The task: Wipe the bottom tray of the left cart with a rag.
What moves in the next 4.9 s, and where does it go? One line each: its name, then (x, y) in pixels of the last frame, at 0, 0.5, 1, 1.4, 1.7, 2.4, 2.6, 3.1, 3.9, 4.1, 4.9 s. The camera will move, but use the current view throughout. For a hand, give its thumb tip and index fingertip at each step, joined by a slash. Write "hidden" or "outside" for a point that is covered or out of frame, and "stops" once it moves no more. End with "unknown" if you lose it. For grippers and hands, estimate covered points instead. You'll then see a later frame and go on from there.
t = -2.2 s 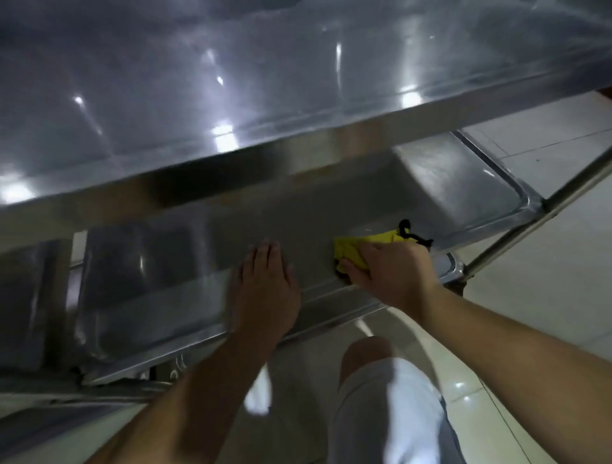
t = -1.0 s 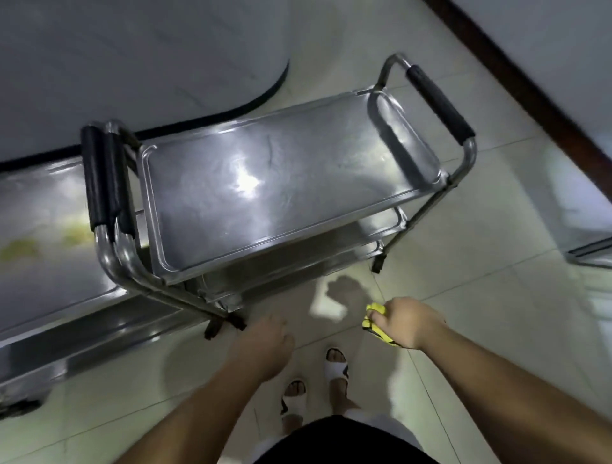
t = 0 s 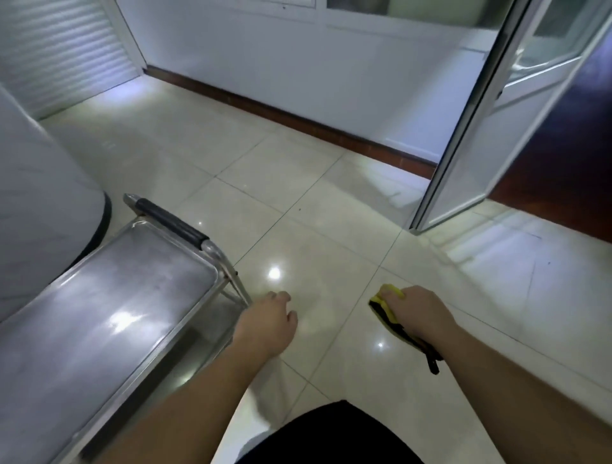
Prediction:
yellow rag with black trim: (392, 312) (377, 199) (345, 131) (294, 99) (244, 92) (141, 92) (108, 98) (24, 130) outside outside (49, 232)
left hand: (293, 308)/(289, 296) (312, 206)/(305, 203) (293, 139)/(289, 140) (253, 109)/(246, 113) (215, 112)/(208, 118) (111, 113)/(105, 120) (84, 121)/(78, 130) (37, 152)/(36, 165) outside outside (85, 212)/(100, 216)
right hand: (385, 287)/(399, 315) (371, 188)/(385, 206) (339, 122)/(351, 135) (287, 92)/(300, 101) (236, 87)/(250, 93) (131, 90)/(147, 92) (98, 96)/(114, 98) (14, 131)/(32, 129) outside outside (55, 235)/(40, 235)

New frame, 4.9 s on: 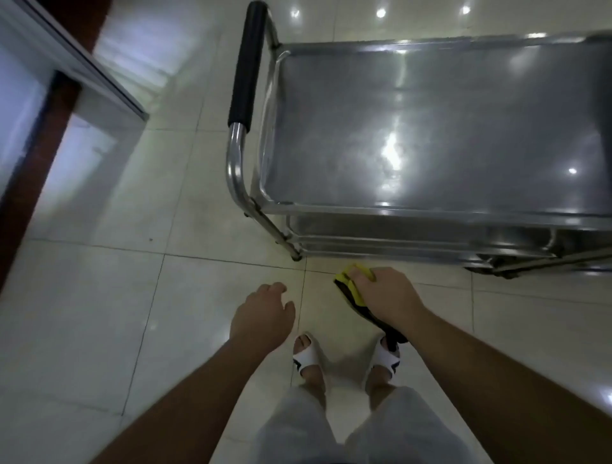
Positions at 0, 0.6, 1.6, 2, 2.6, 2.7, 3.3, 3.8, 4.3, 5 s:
yellow rag with black trim: (355, 287) (335, 244) (300, 228) (303, 175) (300, 214) (318, 199) (358, 189) (339, 224) (351, 223) (412, 217)
left hand: (291, 299)/(284, 284) (283, 258)/(269, 248) (276, 231)/(273, 229) (276, 231)/(272, 228) (276, 230)/(274, 230) (276, 230)/(274, 230) (276, 230)/(274, 230) (276, 231)/(273, 230) (277, 231)/(275, 231) (325, 245)/(324, 239)
right hand: (353, 265)/(369, 298) (332, 232)/(346, 251) (287, 238)/(282, 223) (288, 179)/(291, 167) (291, 218)/(286, 204) (306, 201)/(304, 186) (342, 188)/(346, 175) (327, 230)/(325, 216) (336, 229)/(338, 212) (397, 216)/(401, 202)

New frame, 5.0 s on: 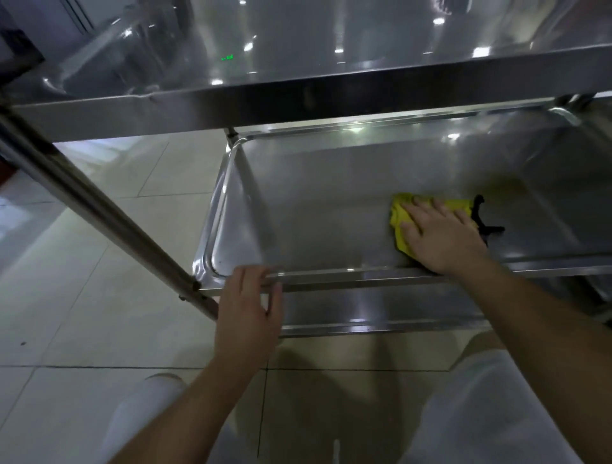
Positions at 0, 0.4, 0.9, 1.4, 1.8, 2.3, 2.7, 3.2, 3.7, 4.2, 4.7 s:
yellow rag with black trim: (430, 222) (470, 201) (335, 186) (529, 177) (395, 229) (540, 222) (407, 233) (559, 220) (590, 217) (484, 178) (587, 156)
left hand: (275, 287)/(272, 274) (330, 238)/(319, 227) (326, 244)/(319, 226) (326, 246)/(319, 227) (324, 242)/(319, 230) (329, 243)/(322, 233) (328, 241)/(322, 231) (332, 237)/(321, 241) (445, 234)/(428, 217) (448, 241)/(431, 218) (444, 240)/(432, 216)
right hand: (403, 221)/(404, 202) (440, 195)/(444, 181) (315, 191)/(314, 175) (497, 169)/(506, 163) (373, 238)/(368, 217) (509, 222)/(511, 202) (385, 241)/(379, 222) (531, 216)/(523, 199) (561, 217)/(552, 198) (458, 184)/(458, 170) (549, 152)/(559, 142)

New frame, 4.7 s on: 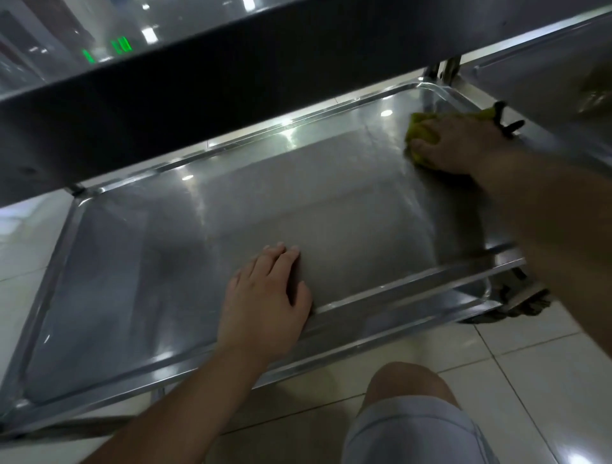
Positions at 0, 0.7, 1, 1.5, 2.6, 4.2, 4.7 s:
yellow rag with black trim: (451, 136) (368, 160) (508, 178) (394, 245) (193, 307) (210, 463) (210, 378)
left hand: (301, 282)/(293, 249) (302, 279)/(295, 247) (300, 278)/(293, 250) (285, 279)/(290, 277) (108, 360)/(111, 338) (96, 400)/(102, 387) (165, 445)/(165, 448)
right hand: (410, 141)/(425, 124) (329, 172)/(344, 146) (458, 180)/(478, 158) (351, 256)/(368, 221) (159, 338)/(181, 297) outside/(202, 463) (197, 382)/(226, 384)

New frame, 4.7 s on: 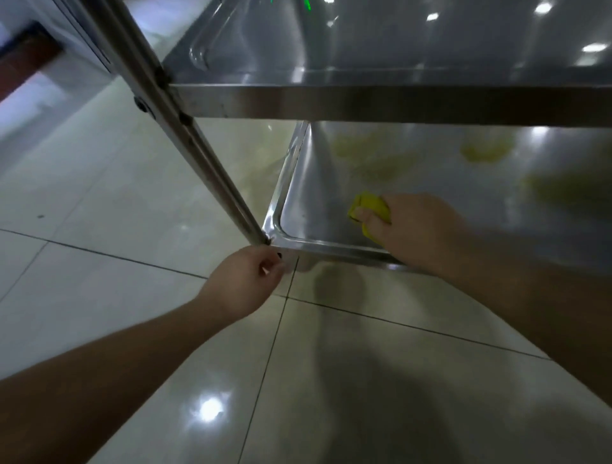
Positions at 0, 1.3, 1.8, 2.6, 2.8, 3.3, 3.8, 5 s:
yellow rag with black trim: (373, 212) (436, 203) (303, 177) (311, 181) (303, 195) (459, 234) (389, 219) (527, 195)
left hand: (282, 264)/(279, 268) (254, 218)/(253, 212) (254, 219)/(253, 216) (256, 219)/(256, 216) (256, 220)/(256, 215) (256, 217)/(249, 212) (283, 275)/(269, 269) (420, 250)/(403, 224)
right hand: (358, 207)/(386, 231) (408, 195)/(425, 184) (280, 177)/(282, 157) (288, 181)/(296, 161) (279, 201)/(285, 178) (422, 232)/(439, 207) (364, 228)/(366, 203) (492, 193)/(493, 169)

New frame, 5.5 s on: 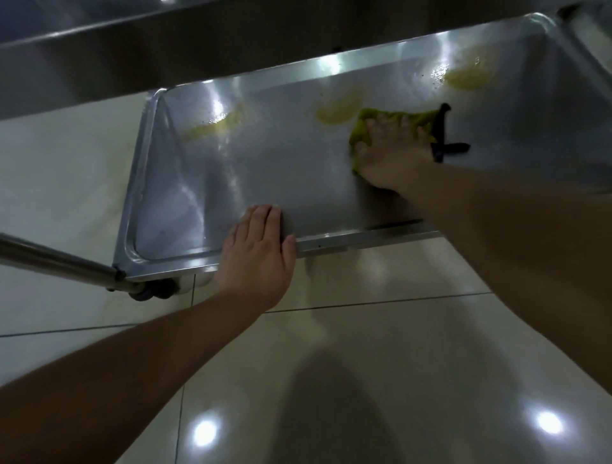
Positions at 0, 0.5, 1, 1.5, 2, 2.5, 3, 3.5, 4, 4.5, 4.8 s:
yellow rag with black trim: (397, 139) (376, 134) (395, 182) (436, 184) (425, 195) (581, 166) (450, 155) (534, 114) (490, 158) (566, 111) outside
left hand: (287, 233)/(271, 209) (289, 234)/(274, 211) (288, 236)/(272, 213) (290, 236)/(273, 212) (325, 230)/(307, 209) (362, 229)/(342, 201) stops
right hand: (361, 142)/(373, 117) (343, 138)/(349, 113) (364, 190)/(368, 161) (414, 202)/(406, 171) (404, 207)/(394, 180) (551, 172)/(548, 148) (426, 172)/(418, 150) (497, 115)/(505, 92) (465, 171)/(457, 143) (530, 107)/(542, 91) (583, 154)/(595, 141)

